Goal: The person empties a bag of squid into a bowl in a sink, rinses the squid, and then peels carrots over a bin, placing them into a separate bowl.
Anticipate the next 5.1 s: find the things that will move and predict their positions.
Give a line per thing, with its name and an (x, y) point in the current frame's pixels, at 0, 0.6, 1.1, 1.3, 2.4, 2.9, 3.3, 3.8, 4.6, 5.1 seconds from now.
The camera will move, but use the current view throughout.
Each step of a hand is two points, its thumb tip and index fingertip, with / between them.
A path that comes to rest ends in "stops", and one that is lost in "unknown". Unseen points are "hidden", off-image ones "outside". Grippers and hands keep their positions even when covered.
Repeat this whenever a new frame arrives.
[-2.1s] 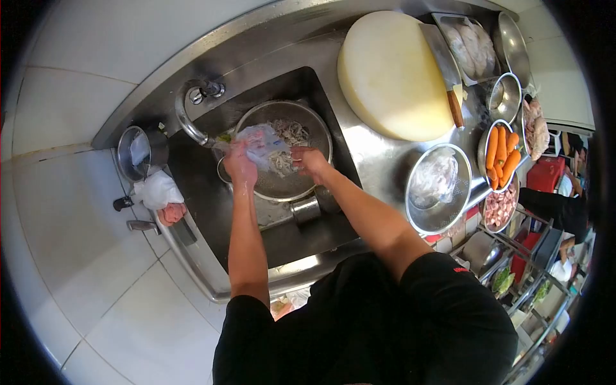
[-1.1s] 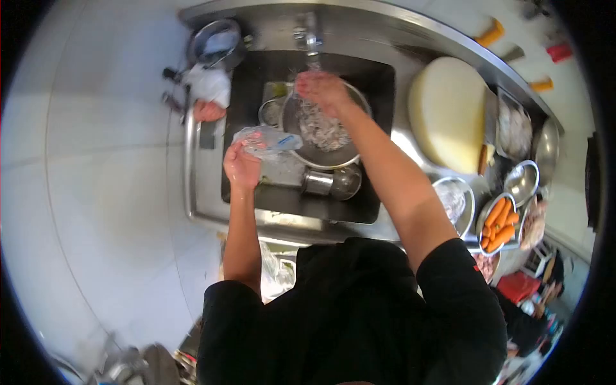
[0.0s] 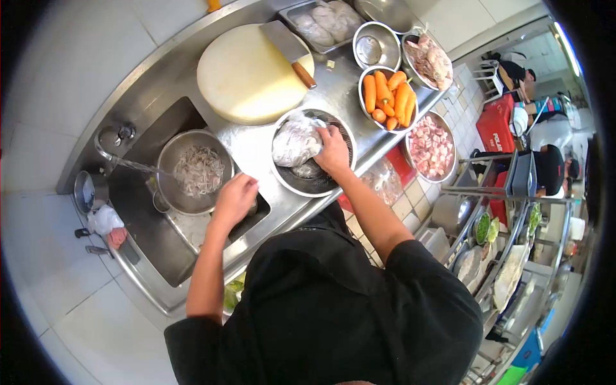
clear plastic squid bag: (296, 141) (316, 155) (295, 184) (250, 185) (213, 221) (222, 199) (209, 208) (204, 208) (191, 199) (190, 191)
left hand: (256, 187)/(253, 183) (311, 151)/(308, 132) (272, 178)/(274, 171) (227, 193)/(229, 182) (196, 209)/(203, 220) (203, 203)/(206, 216) (190, 207)/(188, 209) (180, 211)/(181, 206) (173, 198)/(189, 184) (168, 187)/(170, 183)
right hand: (318, 153)/(319, 129) (333, 159)/(331, 152) (296, 158)/(298, 152) (255, 169)/(249, 163) (194, 191)/(187, 185) (201, 166)/(196, 166) (217, 187)/(208, 184) (220, 201)/(220, 202) (207, 189)/(203, 192) (195, 178)/(193, 179)

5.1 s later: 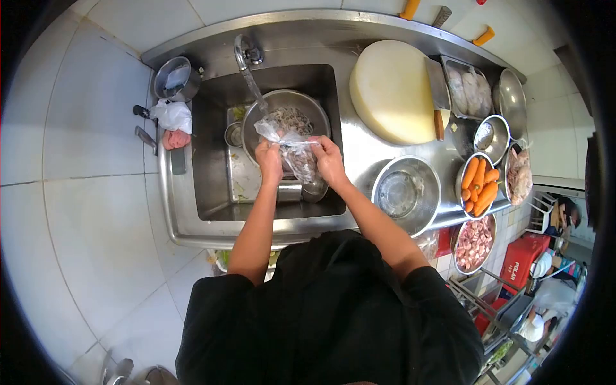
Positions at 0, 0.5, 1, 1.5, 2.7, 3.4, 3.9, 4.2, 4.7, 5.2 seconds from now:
clear plastic squid bag: (294, 151) (288, 133) (276, 104) (273, 98) (256, 122) (263, 116) (263, 121) (267, 118) (229, 142) (229, 279)
left hand: (278, 133)/(280, 131) (263, 114)/(268, 110) (261, 98)/(265, 92) (262, 105)/(264, 103) (230, 119)/(243, 112) (255, 113)/(261, 111) (248, 118)/(257, 113) (251, 114)/(264, 110) (218, 143)/(225, 142) (220, 276)/(225, 281)
right hand: (313, 145)/(309, 145) (303, 110)/(295, 107) (296, 88)/(293, 86) (283, 88)/(280, 87) (274, 100)/(264, 102) (275, 109)/(272, 107) (286, 121)/(284, 115) (283, 111)/(276, 112) (265, 106)/(268, 91) (253, 54)/(249, 64)

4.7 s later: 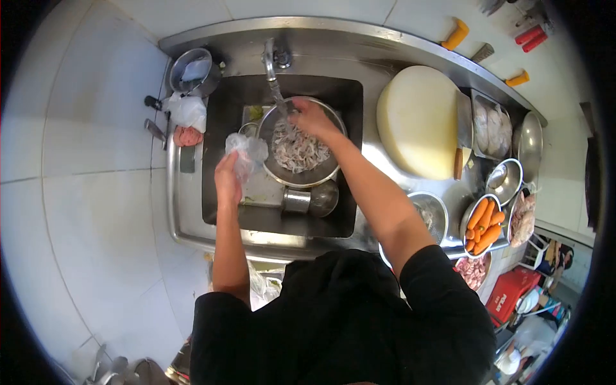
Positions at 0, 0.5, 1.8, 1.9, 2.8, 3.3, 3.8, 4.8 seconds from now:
clear plastic squid bag: (245, 154) (228, 285) hidden hidden hidden hidden hidden hidden
perforated steel colander: (422, 221) (422, 221) (422, 221) (422, 221) (422, 221) (422, 221) (422, 221) (419, 235)
left hand: (234, 153)/(241, 153) (219, 282)/(223, 286) (314, 145)/(303, 145) (313, 144)/(303, 145) (309, 169)/(306, 150) (302, 158)/(301, 149) (288, 159)/(287, 158) (375, 212)/(376, 200)
right hand: (288, 120)/(293, 102) (284, 64)/(277, 73) (423, 230)/(420, 225) (423, 230)/(419, 227) (418, 242)/(418, 240) (414, 238)/(414, 236) (422, 245)/(422, 243) (426, 235)/(437, 227)

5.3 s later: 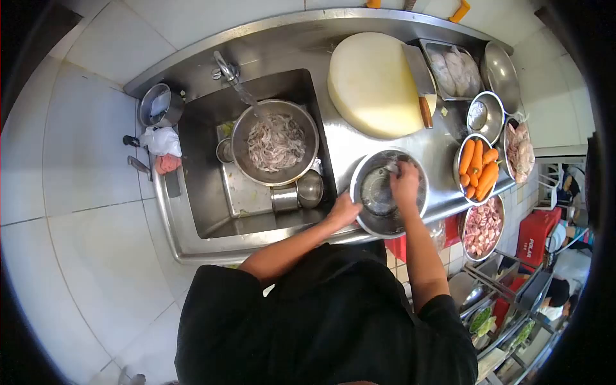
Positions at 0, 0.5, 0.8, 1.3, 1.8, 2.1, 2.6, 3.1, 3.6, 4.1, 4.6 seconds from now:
perforated steel colander: (388, 193) (273, 135) (280, 119) (297, 116) (269, 117) (265, 134) (272, 148) (281, 136) (284, 104) (344, 125) (407, 193)
left hand: (357, 206)/(355, 202) (260, 169)/(263, 165) (235, 148)/(248, 144) (251, 141)/(259, 138) (229, 143)/(236, 130) (203, 181)/(206, 176) (255, 137)/(250, 130) (278, 148)/(275, 145) (259, 143)/(255, 139) (277, 123)/(276, 116) (282, 155)/(278, 142)
right hand: (395, 174)/(399, 164) (308, 142)/(318, 124) (306, 140)/(303, 136) (316, 143)/(309, 141) (293, 143)/(291, 143) (296, 148)/(295, 147) (300, 158)/(299, 149) (309, 148)/(308, 132) (318, 125)/(317, 88) (382, 164)/(387, 124) (420, 226)/(431, 215)

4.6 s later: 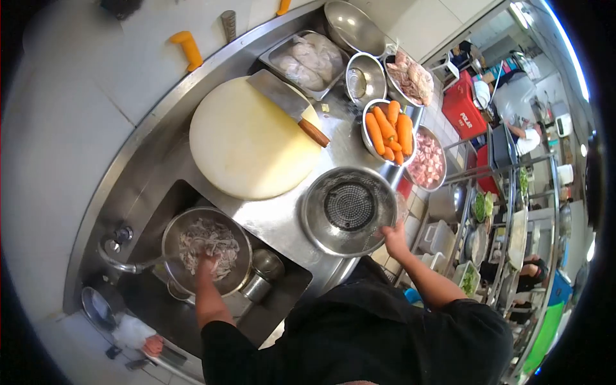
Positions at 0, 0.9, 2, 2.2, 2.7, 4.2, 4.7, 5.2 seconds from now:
perforated steel colander: (349, 212) (346, 201) (331, 218) (286, 256) (234, 332) (366, 194) stops
round pale cutting board: (254, 138) (255, 138) (254, 138) (254, 138) (254, 138) (267, 166) stops
cleaver with wooden handle: (285, 103) (285, 103) (285, 103) (285, 103) (285, 103) (282, 118) (423, 159) (450, 160)
left hand: (222, 257)/(208, 247) (231, 158)/(194, 156) (314, 253)/(304, 246) (273, 305)/(260, 298) (250, 366)/(242, 366) (318, 180)/(298, 164) (249, 138)/(235, 128) (419, 135)/(408, 118)
right hand: (382, 227)/(384, 210) (379, 225)/(375, 222) (372, 188)/(373, 167) (361, 207)/(357, 187) (317, 277)/(302, 271) (323, 146)/(320, 132) (431, 161)/(431, 159) (445, 184)/(443, 190)

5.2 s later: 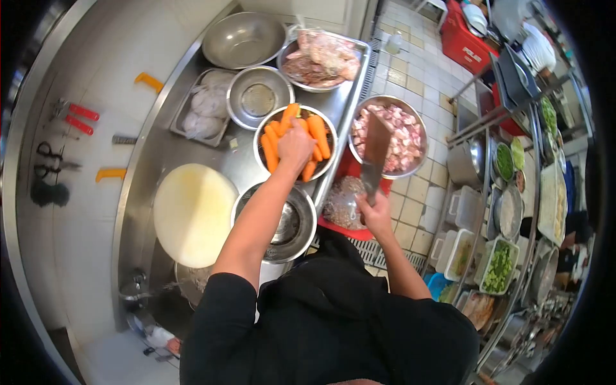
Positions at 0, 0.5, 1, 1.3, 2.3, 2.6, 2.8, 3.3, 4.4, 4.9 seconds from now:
cleaver with wooden handle: (375, 152) (324, 167) (293, 210) (327, 183) (249, 215) (263, 312) (289, 362) (300, 379) (254, 256) (365, 181)
carrot: (292, 135) (245, 215) (255, 237) (262, 235) (245, 283) (272, 359) (278, 371) (285, 382) (265, 307) (287, 227)
left hand: (315, 139)/(294, 126) (252, 215)/(250, 201) (272, 241)/(264, 235) (276, 240)/(268, 232) (261, 282)/(251, 278) (274, 350)/(275, 348) (283, 364)/(281, 363) (288, 376)/(285, 375) (278, 310)/(262, 302) (283, 191)/(275, 185)
right hand: (359, 194)/(360, 201) (337, 205)/(338, 195) (302, 231)/(299, 218) (327, 218)/(326, 211) (272, 243)/(259, 240) (264, 328)/(253, 332) (276, 361)/(269, 362) (284, 382)/(278, 382) (284, 286)/(286, 279) (370, 212)/(371, 214)

